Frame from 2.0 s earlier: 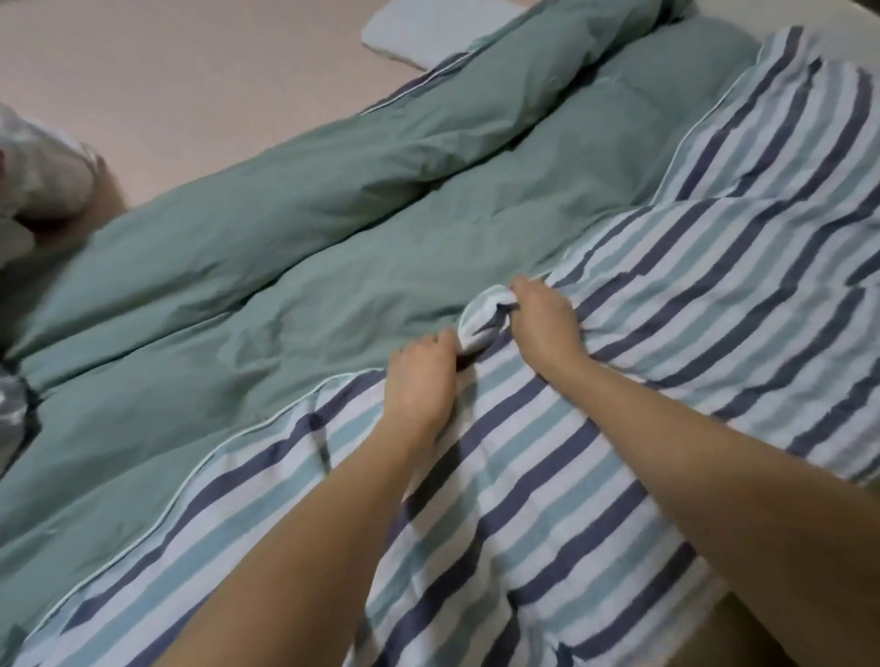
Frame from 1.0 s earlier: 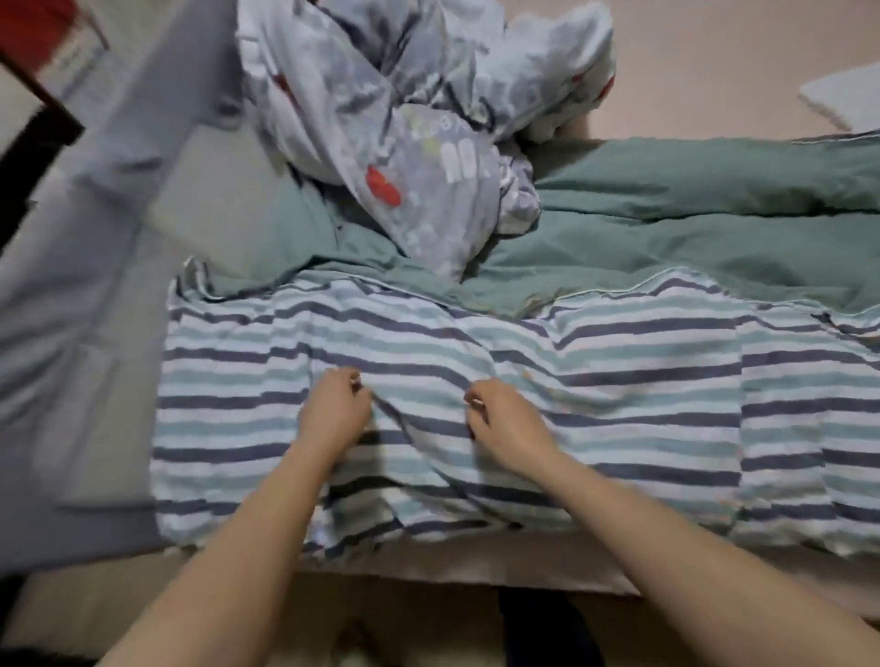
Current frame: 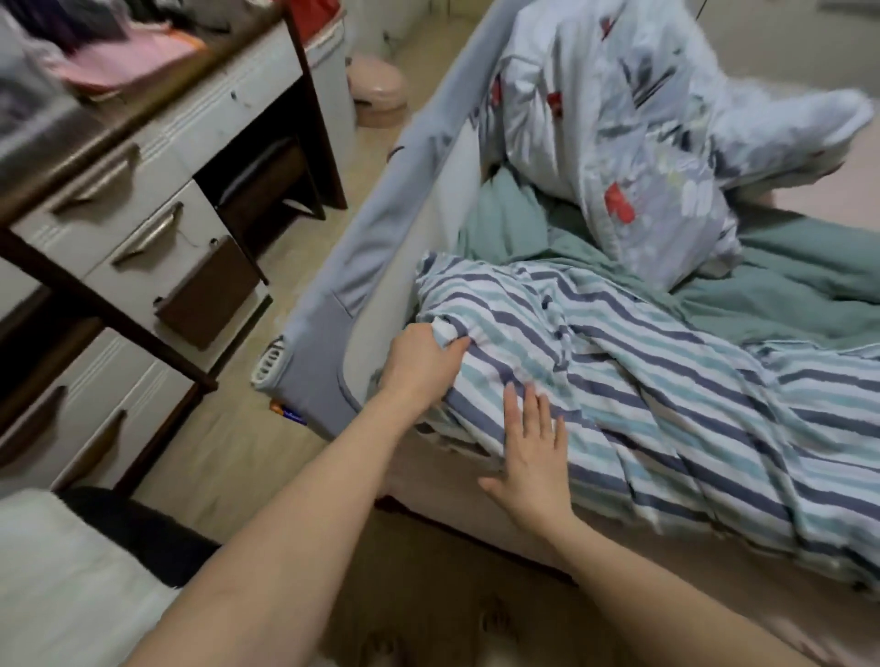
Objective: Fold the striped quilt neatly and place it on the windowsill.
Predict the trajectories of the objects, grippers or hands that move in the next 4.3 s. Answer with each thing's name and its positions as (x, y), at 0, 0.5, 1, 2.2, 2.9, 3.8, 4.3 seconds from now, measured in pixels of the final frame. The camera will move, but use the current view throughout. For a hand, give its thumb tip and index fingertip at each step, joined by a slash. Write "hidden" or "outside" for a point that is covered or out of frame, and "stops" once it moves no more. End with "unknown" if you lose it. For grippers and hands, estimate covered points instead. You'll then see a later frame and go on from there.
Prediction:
striped quilt with green underside: (646, 385) (631, 415) (621, 396) (538, 296) (557, 249) (657, 263) (626, 196)
grey patterned quilt with red hearts: (639, 144) (639, 144) (639, 144) (639, 144) (639, 144) (639, 144) (659, 120)
left hand: (463, 334)/(447, 339) (368, 394)/(367, 373) (418, 331)/(416, 308) (498, 226)/(472, 230) (493, 137)/(502, 158) (542, 189)/(542, 190) (555, 107)/(563, 96)
right hand: (480, 470)/(512, 383) (396, 513)/(398, 501) (497, 355)/(504, 333) (520, 227)/(529, 222) (554, 132)/(551, 128) (570, 184)/(576, 184) (603, 124)/(605, 53)

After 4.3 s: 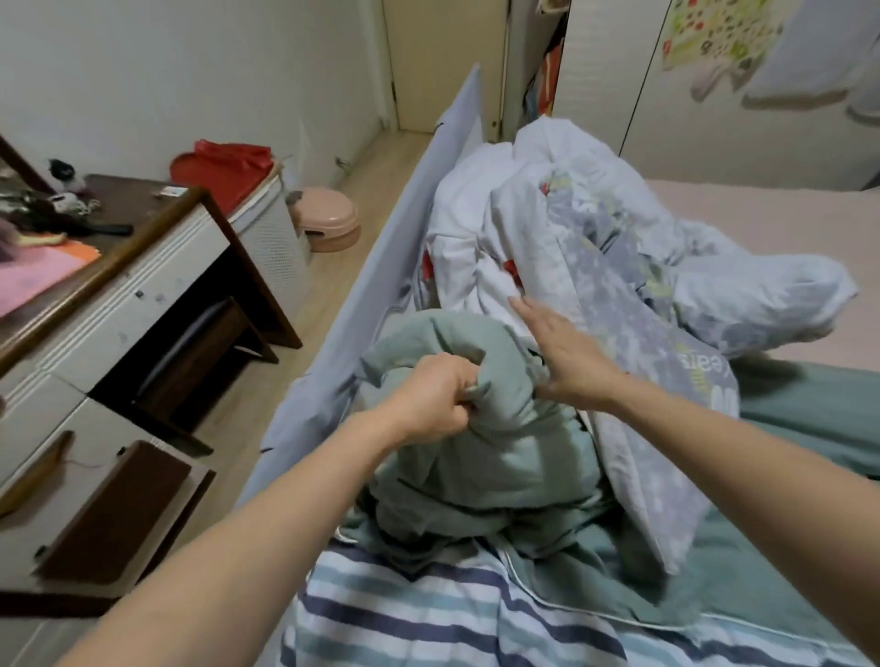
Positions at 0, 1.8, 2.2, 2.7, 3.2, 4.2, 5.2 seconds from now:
striped quilt with green underside: (564, 550) outside outside (704, 606) (704, 606) (729, 662) (631, 609)
grey patterned quilt with red hearts: (605, 282) (586, 339) stops
left hand: (456, 403)/(460, 405) outside outside outside outside outside outside
right hand: (527, 385)/(516, 301) outside outside outside outside outside outside

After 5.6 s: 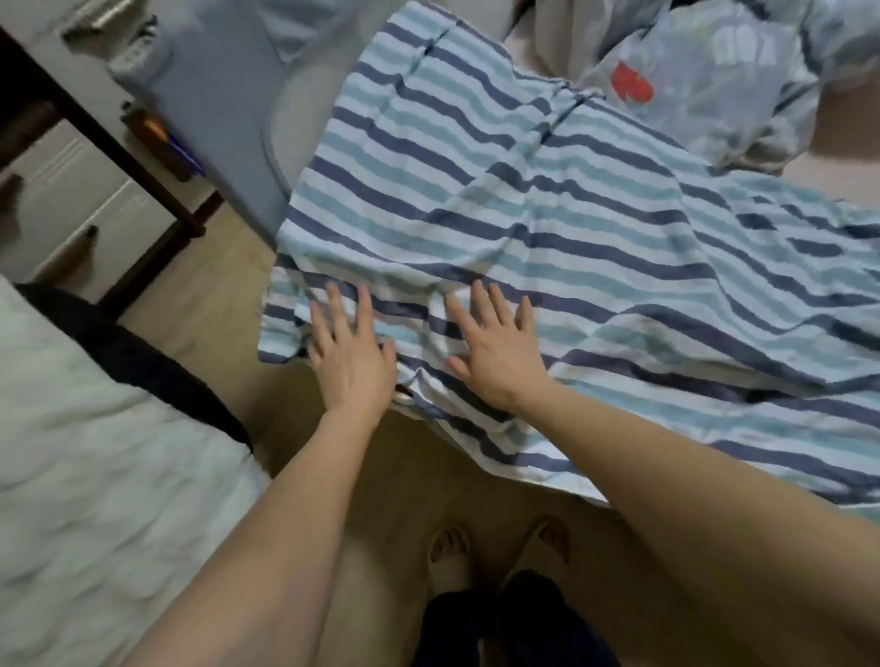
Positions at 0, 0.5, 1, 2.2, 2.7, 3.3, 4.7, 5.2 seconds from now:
striped quilt with green underside: (577, 303) (622, 361) (622, 361) outside outside outside outside outside
left hand: (390, 333)/(359, 282) (543, 308)/(534, 314) outside outside outside outside outside outside
right hand: (443, 348)/(450, 290) (589, 324)/(585, 335) outside outside outside outside outside outside

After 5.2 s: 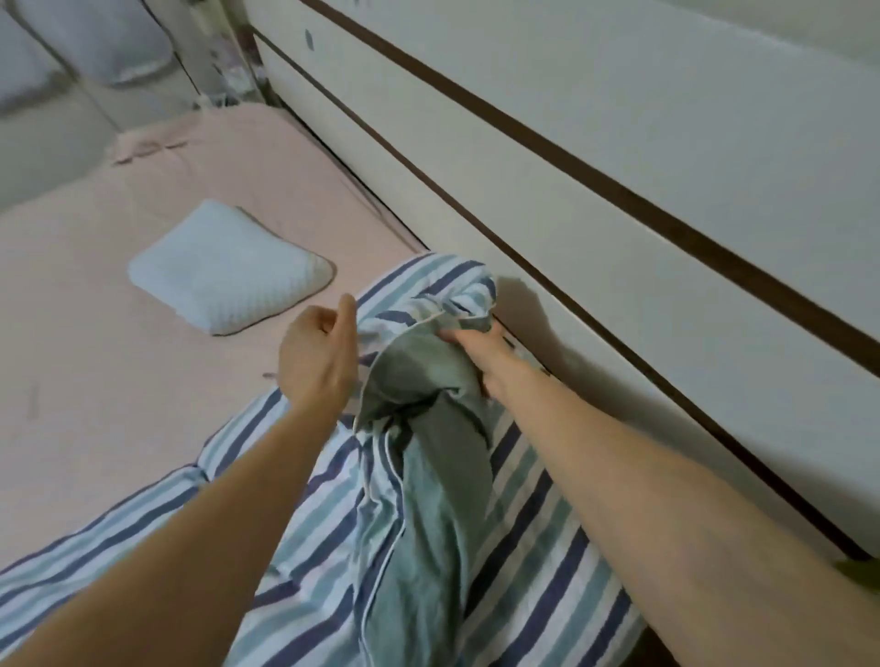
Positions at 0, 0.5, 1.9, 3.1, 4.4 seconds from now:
striped quilt with green underside: (385, 509) (385, 465) (396, 535) (436, 595) outside
left hand: (344, 291)/(343, 328) (308, 336)/(306, 352) (552, 411)/(561, 393) (633, 606)/(631, 569) outside
right hand: (434, 329)/(481, 318) (428, 304)/(423, 309) (508, 358)/(502, 375) (727, 526)/(712, 506) outside

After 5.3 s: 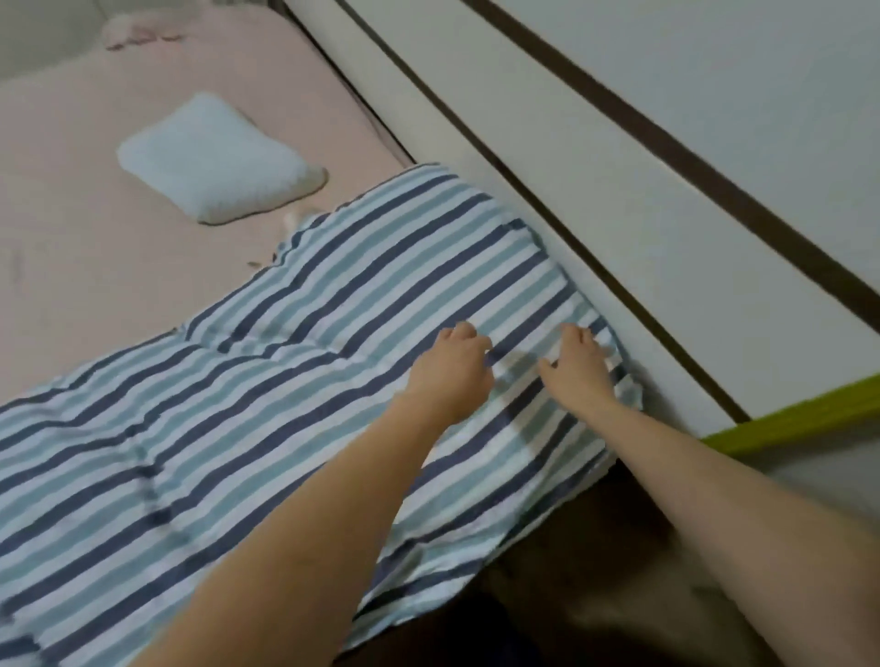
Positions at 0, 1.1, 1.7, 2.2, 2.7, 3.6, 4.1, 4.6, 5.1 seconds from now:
striped quilt with green underside: (303, 440) (417, 349) (417, 359) (437, 367) (589, 349) (518, 448) (555, 327) (493, 381) (211, 597)
left hand: (486, 360)/(488, 337) (500, 284)/(553, 264) (467, 271)/(485, 239) (525, 283)/(526, 287) (664, 168)/(662, 158) (526, 271)/(527, 267) (650, 124)/(654, 136) (521, 157)/(528, 160) (217, 320)/(234, 327)
right hand: (538, 356)/(558, 325) (518, 348)/(522, 345) (506, 340)/(523, 334) (563, 361)/(575, 368) (789, 196)/(786, 249) (664, 437)/(674, 389) (795, 295)/(770, 296) (663, 287)/(662, 283) (322, 552)/(345, 416)

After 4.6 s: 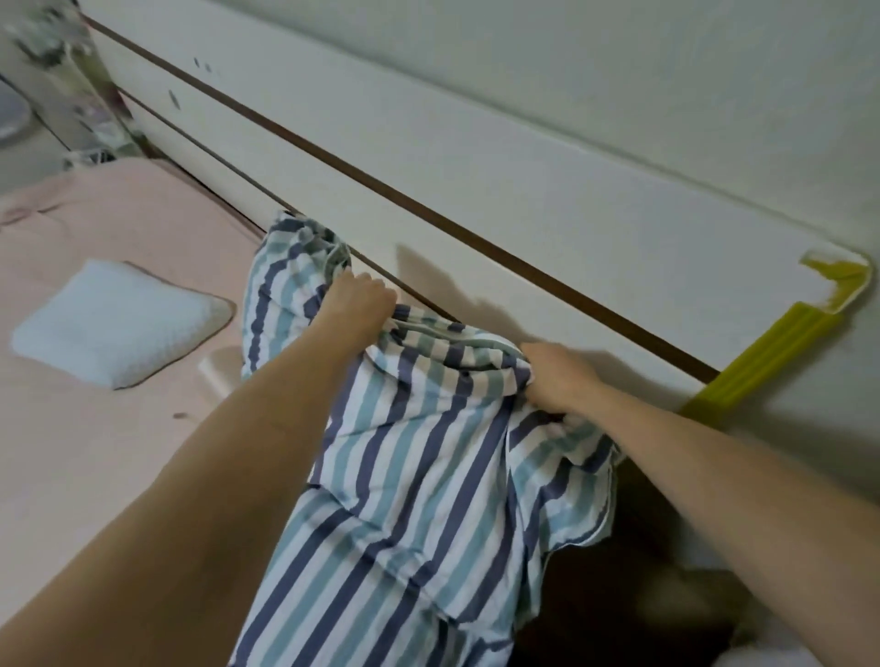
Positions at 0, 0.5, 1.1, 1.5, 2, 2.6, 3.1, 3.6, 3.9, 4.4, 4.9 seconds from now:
striped quilt with green underside: (399, 509) outside outside outside outside outside outside outside outside (56, 585) outside
left hand: (371, 307)/(380, 302) (120, 561)/(142, 554) outside outside outside outside/(374, 646) outside/(303, 651) (139, 561)/(136, 526) (162, 490)/(152, 504) (43, 381)/(71, 411) (72, 543)/(46, 526)
right hand: (518, 375)/(518, 371) outside/(258, 616) outside outside outside outside outside (208, 543)/(211, 561) (184, 484)/(210, 498) (133, 377)/(128, 393) (107, 579)/(113, 529)

